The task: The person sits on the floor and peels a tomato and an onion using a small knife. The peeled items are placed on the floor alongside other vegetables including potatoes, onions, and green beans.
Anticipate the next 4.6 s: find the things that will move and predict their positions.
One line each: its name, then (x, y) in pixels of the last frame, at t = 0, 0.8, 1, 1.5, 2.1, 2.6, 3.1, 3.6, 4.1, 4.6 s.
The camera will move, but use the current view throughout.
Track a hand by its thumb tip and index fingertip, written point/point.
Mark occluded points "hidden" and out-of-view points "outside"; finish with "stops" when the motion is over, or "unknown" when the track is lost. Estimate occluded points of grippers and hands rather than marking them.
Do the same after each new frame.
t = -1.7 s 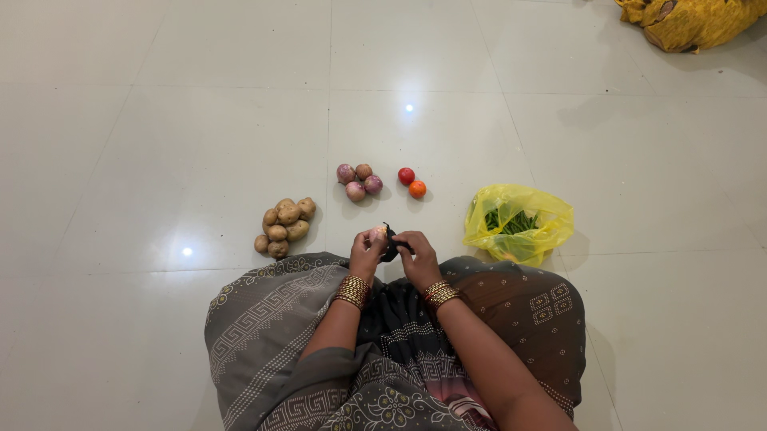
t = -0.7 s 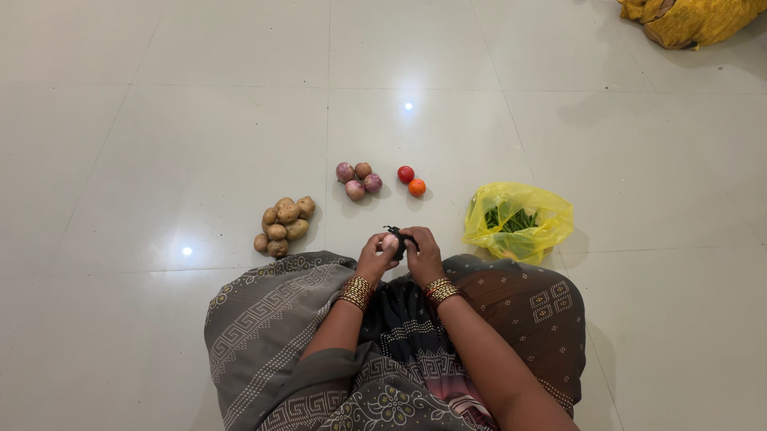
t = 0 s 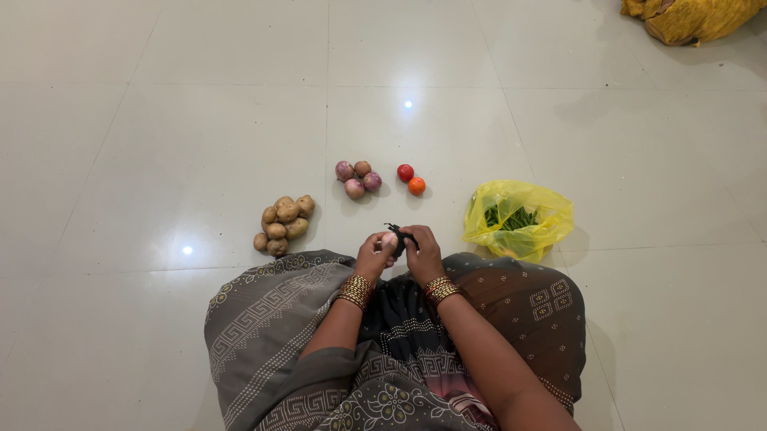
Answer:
pale pink onion: (389, 241) (388, 240) (376, 236) (393, 242) (388, 241) (377, 233) (375, 233) (383, 237) (390, 242) (385, 238)
left hand: (394, 239)/(391, 235) (392, 243)/(387, 228) (382, 236)/(376, 226) (397, 248)/(393, 231) (395, 247)/(388, 232) (381, 236)/(375, 227) (380, 233)/(373, 229) (389, 237)/(381, 231) (397, 244)/(393, 235) (391, 241)/(386, 232)

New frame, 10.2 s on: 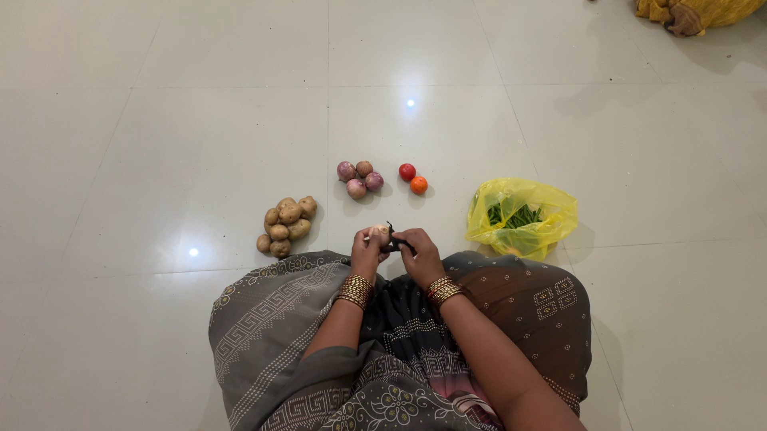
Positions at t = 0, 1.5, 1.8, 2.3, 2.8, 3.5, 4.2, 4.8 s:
pale pink onion: (379, 233) (383, 234) (394, 240) (395, 242) (385, 237) stops
small black cloth: (392, 243) (397, 242) (407, 239) (408, 240) (399, 243) stops
left hand: (376, 230)/(378, 230) (387, 237)/(381, 230) (396, 242)/(393, 235) (393, 240)/(392, 235) (392, 240)/(383, 233) (391, 237)/(382, 231) (395, 243)/(387, 235) (390, 238)/(385, 234)

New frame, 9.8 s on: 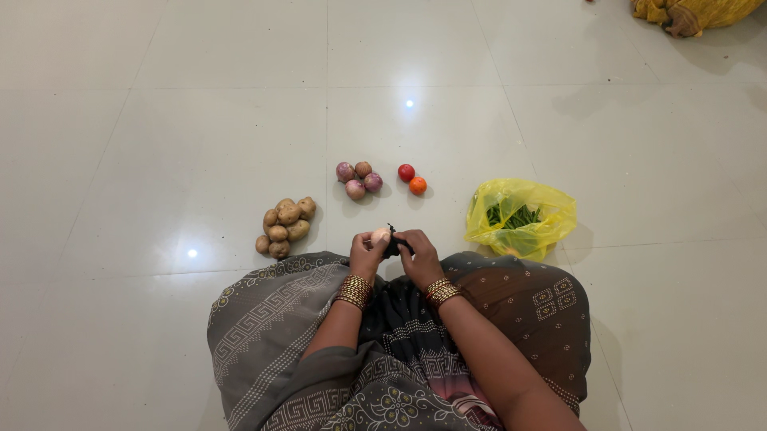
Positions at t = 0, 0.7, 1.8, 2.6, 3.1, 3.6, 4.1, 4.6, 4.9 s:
pale pink onion: (380, 237) (380, 237) (385, 239) (381, 236) (382, 239) (390, 243) (388, 241) (380, 236) (393, 245)
left hand: (387, 237)/(376, 234) (387, 236)/(377, 233) (390, 237)/(382, 234) (385, 235)/(378, 233) (388, 238)/(379, 235) (395, 243)/(390, 239) (394, 242)/(389, 238) (386, 237)/(379, 234) (401, 246)/(395, 236)

